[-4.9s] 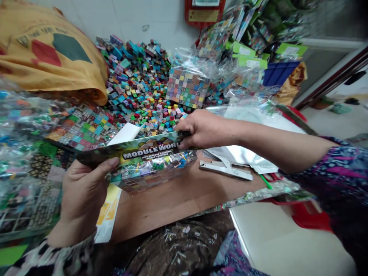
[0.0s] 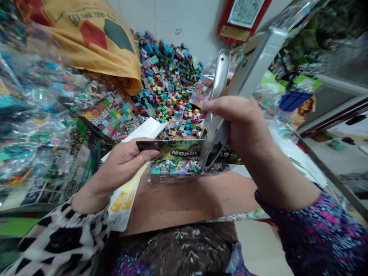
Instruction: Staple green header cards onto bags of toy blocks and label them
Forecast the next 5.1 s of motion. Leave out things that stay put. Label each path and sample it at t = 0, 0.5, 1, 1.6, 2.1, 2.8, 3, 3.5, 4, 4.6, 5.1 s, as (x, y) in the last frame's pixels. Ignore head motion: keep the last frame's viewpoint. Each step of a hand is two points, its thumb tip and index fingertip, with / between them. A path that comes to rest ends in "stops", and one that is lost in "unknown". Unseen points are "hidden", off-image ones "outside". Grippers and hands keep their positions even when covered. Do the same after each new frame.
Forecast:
bag of toy blocks with green header card: (184, 160) (186, 160) (187, 161) (188, 159) (185, 159) (186, 159) (186, 158) (189, 159) (204, 160) (209, 166) (206, 163)
silver plier stapler: hidden hidden (231, 102) (258, 110) (255, 120) (244, 89) (240, 92) (264, 119) (298, 119) (294, 115) (289, 115)
left hand: (158, 152)/(163, 147) (160, 150)/(162, 151) (158, 151)/(161, 149) (158, 148)/(158, 149) (156, 146)/(160, 147) (158, 149)/(160, 150) (159, 148)/(160, 148) (156, 148)/(155, 149) (200, 148)/(194, 131) (213, 153)/(205, 149) (207, 148)/(202, 148)

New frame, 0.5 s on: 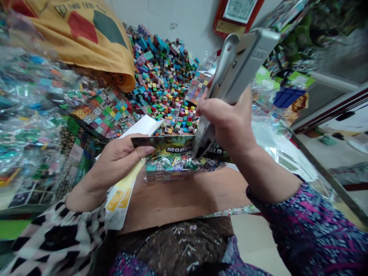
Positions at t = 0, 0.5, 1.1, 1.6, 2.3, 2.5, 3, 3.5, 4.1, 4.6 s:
bag of toy blocks with green header card: (181, 157) (181, 158) (183, 156) (180, 156) (181, 156) (180, 155) (184, 156) (198, 157) (204, 162) (201, 160)
silver plier stapler: hidden (224, 98) (250, 106) (248, 116) (236, 85) (232, 87) (257, 115) (289, 114) (284, 110) (280, 111)
left hand: (154, 148)/(156, 149) (152, 149)/(155, 146) (152, 145)/(152, 146) (150, 144)/(154, 145) (152, 146)/(154, 148) (153, 146)/(154, 146) (149, 146)/(149, 147) (194, 144)/(188, 128) (207, 149)/(200, 146) (202, 144)/(197, 145)

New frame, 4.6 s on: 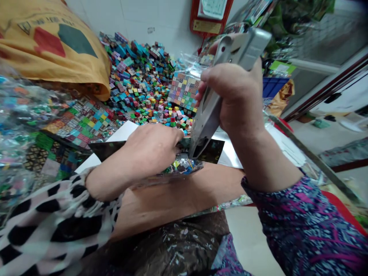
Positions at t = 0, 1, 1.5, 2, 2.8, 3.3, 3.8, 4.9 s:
bag of toy blocks with green header card: (175, 161) (177, 160) (167, 158) (169, 160) (171, 150) (165, 158) stops
silver plier stapler: (242, 104) (248, 104) (235, 141) (224, 169) (221, 171) stops
white and yellow label sticker: (101, 217) (101, 217) (101, 217) (101, 217) (101, 217) (105, 218) (89, 246) (172, 220)
yellow backing paper strip: (111, 185) (111, 185) (111, 185) (111, 185) (111, 185) (116, 187) (112, 199) (150, 253)
left hand: (174, 146)/(173, 147) (174, 147)/(172, 147) (148, 150)/(140, 152) (146, 152)/(135, 157) (26, 144)/(34, 116) (101, 211)/(95, 209) (102, 220)/(93, 226) (165, 244)/(159, 250)

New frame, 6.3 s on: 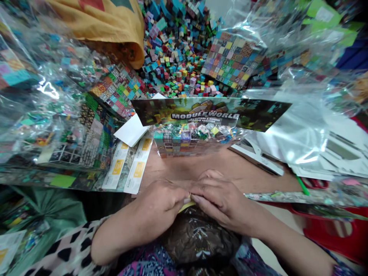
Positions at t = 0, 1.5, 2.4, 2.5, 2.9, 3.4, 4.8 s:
bag of toy blocks with green header card: (200, 126) (200, 126) (200, 126) (200, 126) (200, 126) (200, 126) (211, 128)
white and yellow label sticker: (189, 201) (192, 173) (198, 201) (201, 189) (215, 158) (235, 156) (244, 114)
yellow backing paper strip: (185, 207) (137, 203) stops
left hand: (192, 198)/(190, 218) (111, 212)/(113, 211) (191, 183)/(188, 196) (193, 177)/(194, 186) (203, 160)/(198, 168) (220, 154)/(219, 160) (217, 115)/(213, 107)
right hand: (195, 199)/(189, 200) (209, 175)/(202, 175) (198, 185)/(191, 179) (207, 177)/(199, 181) (246, 161)/(248, 153) (265, 156)/(260, 156) (278, 117)/(274, 117)

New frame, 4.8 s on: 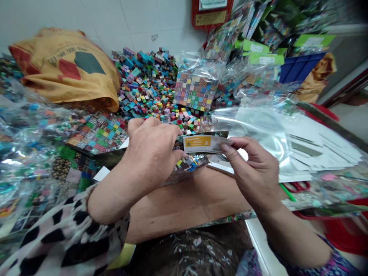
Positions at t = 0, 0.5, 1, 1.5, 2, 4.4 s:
white and yellow label sticker: (204, 143) (203, 143) (209, 138) (205, 140) (204, 143) hidden
left hand: (180, 149)/(175, 143) (179, 142)/(174, 148) (200, 142)/(186, 144) (190, 145)/(183, 144) (183, 149)/(175, 146) (218, 214)/(226, 200)
right hand: (225, 146)/(222, 146) (219, 149)/(236, 129) (201, 141)/(209, 140) (209, 145)/(205, 139) (209, 148)/(212, 134) unknown

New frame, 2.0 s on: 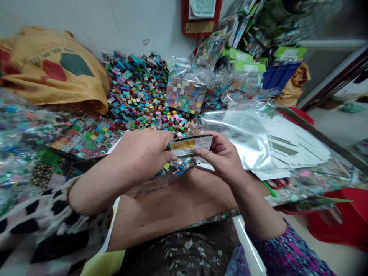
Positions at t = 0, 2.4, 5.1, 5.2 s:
left hand: (172, 152)/(164, 149) (208, 215)/(216, 200) (112, 226)/(123, 212) (105, 230)/(117, 215)

